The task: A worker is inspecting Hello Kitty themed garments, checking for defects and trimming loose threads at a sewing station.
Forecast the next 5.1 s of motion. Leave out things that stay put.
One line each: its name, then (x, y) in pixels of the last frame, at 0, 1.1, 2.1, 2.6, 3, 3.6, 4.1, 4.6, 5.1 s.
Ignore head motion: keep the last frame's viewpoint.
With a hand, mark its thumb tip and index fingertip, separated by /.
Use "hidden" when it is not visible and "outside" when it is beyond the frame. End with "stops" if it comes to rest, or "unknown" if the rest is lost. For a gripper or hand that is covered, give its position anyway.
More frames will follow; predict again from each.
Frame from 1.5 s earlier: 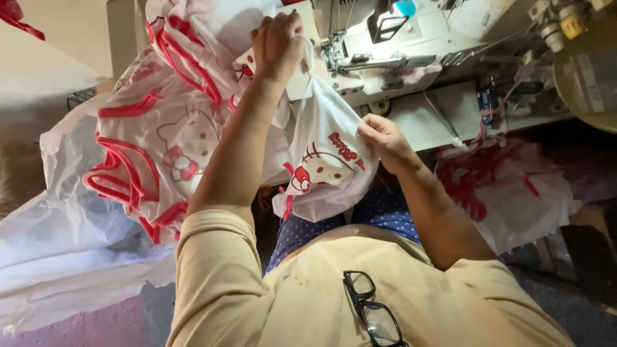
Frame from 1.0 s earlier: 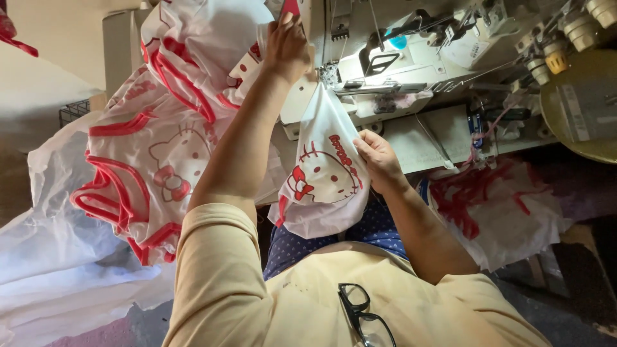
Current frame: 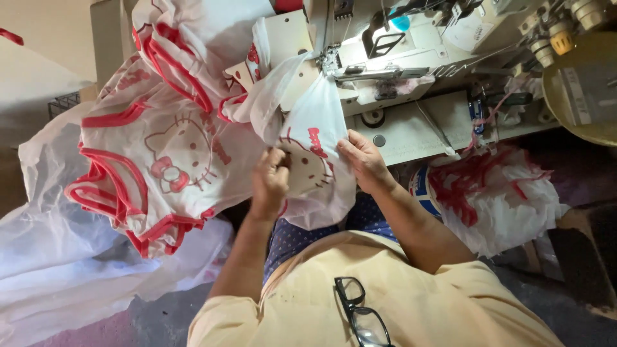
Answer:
white Hello Kitty shirt with red trim: (310, 154) (309, 161) (306, 165) (306, 166) (304, 165) (308, 165) (305, 165) stops
left hand: (281, 174)/(287, 163) (280, 178)/(289, 172) (273, 174)/(285, 170) (274, 175)/(286, 172) (276, 174)/(287, 167) (274, 176)/(283, 174) (271, 177)/(282, 174) (266, 174)/(276, 171) (271, 174)/(280, 171)
right hand: (337, 138)/(336, 144) (386, 119)/(381, 128) (405, 141)/(407, 149) (349, 122)/(353, 133) (332, 178)/(334, 185) (358, 112)/(355, 122) (354, 123)/(352, 126) (341, 126)/(340, 134) (350, 127)/(351, 126)

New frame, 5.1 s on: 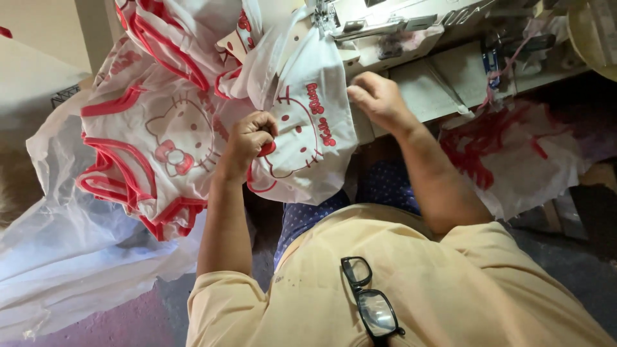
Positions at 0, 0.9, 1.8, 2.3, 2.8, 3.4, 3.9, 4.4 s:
white Hello Kitty shirt with red trim: (301, 130) (293, 107) (285, 99) (293, 99) (297, 102) (290, 102) (286, 89) (276, 70)
left hand: (269, 143)/(278, 138) (257, 107)/(269, 90) (338, 77)/(329, 51) (290, 171)/(278, 154) (272, 129)/(278, 125) (256, 130)/(263, 120) (246, 107)/(252, 87) (293, 79)/(303, 55)
right hand: (349, 85)/(351, 85) (338, 80)/(338, 84) (334, 104)/(327, 108) (339, 109)/(329, 112) (341, 79)/(344, 85) (331, 97)/(329, 95) (335, 97)/(334, 100) (331, 96)/(331, 96)

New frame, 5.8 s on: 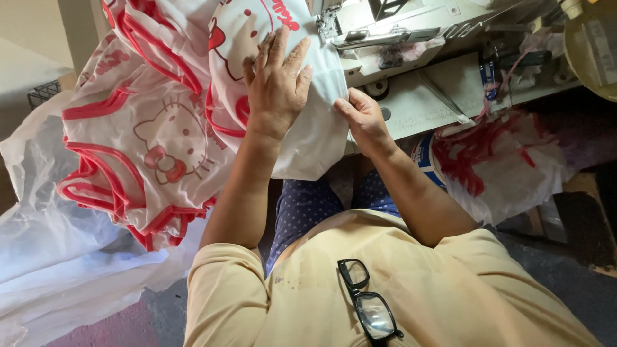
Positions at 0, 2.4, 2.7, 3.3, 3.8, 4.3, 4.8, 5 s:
white Hello Kitty shirt with red trim: (280, 82) (277, 80) (285, 85) (274, 95) (266, 101) (271, 100) (268, 100) (275, 103)
blue-handled thread snips: (489, 77) (489, 77) (488, 74) (487, 69) (493, 85) (329, 72) (334, 69) (354, 85)
left hand: (308, 67)/(306, 39) (290, 19)/(290, 5) (247, 3)/outside (279, 84)/(250, 40) (263, 108)/(271, 68) (277, 113)/(280, 75) (284, 130)/(280, 89) (294, 156)/(290, 111)

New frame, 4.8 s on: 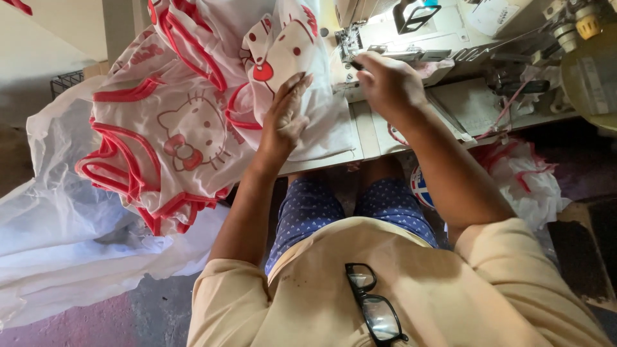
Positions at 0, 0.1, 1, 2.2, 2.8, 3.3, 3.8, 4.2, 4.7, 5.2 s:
white Hello Kitty shirt with red trim: (294, 87) (302, 90) (311, 106) (321, 144) (232, 56) (170, 33) (181, 28) (190, 23) (201, 18) (201, 18)
white Hello Kitty shirt with red trim: (174, 135) (174, 135) (174, 135) (174, 135) (174, 135) (174, 135) (174, 135) (185, 138) (214, 148) (369, 219)
blue-handled thread snips: (358, 65) (376, 79) (364, 124) (420, 125) (462, 92) (467, 104) stops
left hand: (305, 117)/(308, 77) (312, 142)/(314, 98) (331, 163)/(336, 123) (307, 147)/(309, 136) (235, 62)/(234, 57) (244, 59)/(243, 46) (246, 72)/(245, 59) (269, 158)/(266, 159) (156, 174)/(159, 165) (362, 122)/(371, 117)
right hand: (360, 78)/(355, 60) (367, 89)/(366, 79) (361, 126)/(358, 120) (406, 127)/(407, 120) (462, 97)/(468, 85) (404, 111)/(401, 109) (383, 138)/(381, 135) (315, 132)/(310, 130) (278, 120)/(267, 111) (454, 209)/(422, 201)

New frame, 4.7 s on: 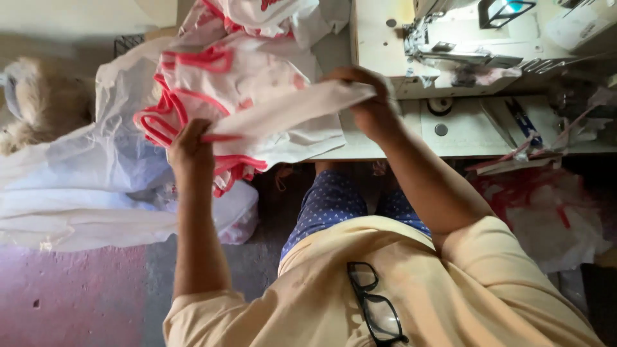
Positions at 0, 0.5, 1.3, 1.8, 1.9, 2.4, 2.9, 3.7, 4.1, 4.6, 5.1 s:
white Hello Kitty shirt with red trim: (275, 118) (439, 205) (376, 134) (386, 141) (384, 141) (387, 143) (387, 122) (392, 126) (375, 111) (372, 112) (381, 115)
left hand: (210, 136)/(215, 128) (424, 116)/(432, 113) (351, 81)/(361, 49) (382, 95)/(397, 76) (364, 106)/(372, 98) (354, 120)/(356, 118) (350, 67)/(371, 40) (397, 62)/(414, 59) (412, 94)/(412, 59) (415, 88)/(414, 54) (417, 81)/(413, 51)
right hand: (341, 101)/(330, 92) (514, 210)/(478, 199) (416, 91)/(417, 94) (416, 88)/(418, 97) (426, 94)/(427, 103) (419, 121)/(436, 141) (407, 80)/(403, 65) (409, 89)/(408, 104) (407, 100)/(404, 115) (410, 103)/(405, 115) (418, 93)/(417, 107)

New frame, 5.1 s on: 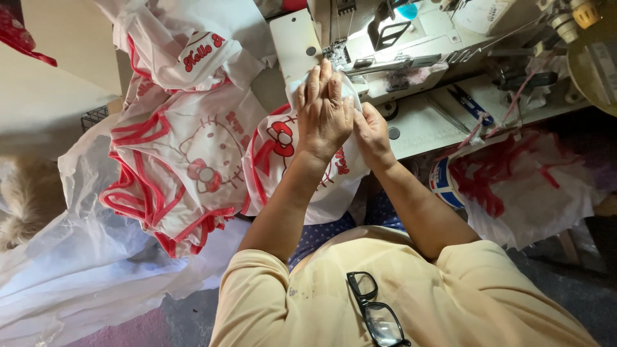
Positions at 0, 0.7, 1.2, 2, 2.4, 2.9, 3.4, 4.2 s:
white Hello Kitty shirt with red trim: (301, 156) (313, 157) (318, 151) (315, 144) (315, 148) (316, 123) (314, 126) (320, 134)
left hand: (349, 97)/(337, 71) (330, 85)/(323, 61) (316, 55)/(318, 48) (283, 43)/(284, 44) (331, 89)/(325, 62) (306, 68)/(302, 42) (330, 200)/(329, 184) (307, 194)/(320, 170)
right hand: (353, 108)/(357, 121) (350, 113)/(357, 127) (352, 111)/(359, 129) (349, 112)/(365, 126) (352, 112)/(360, 126) (351, 111)/(356, 123) (353, 124)/(351, 131) (371, 147)/(373, 138)

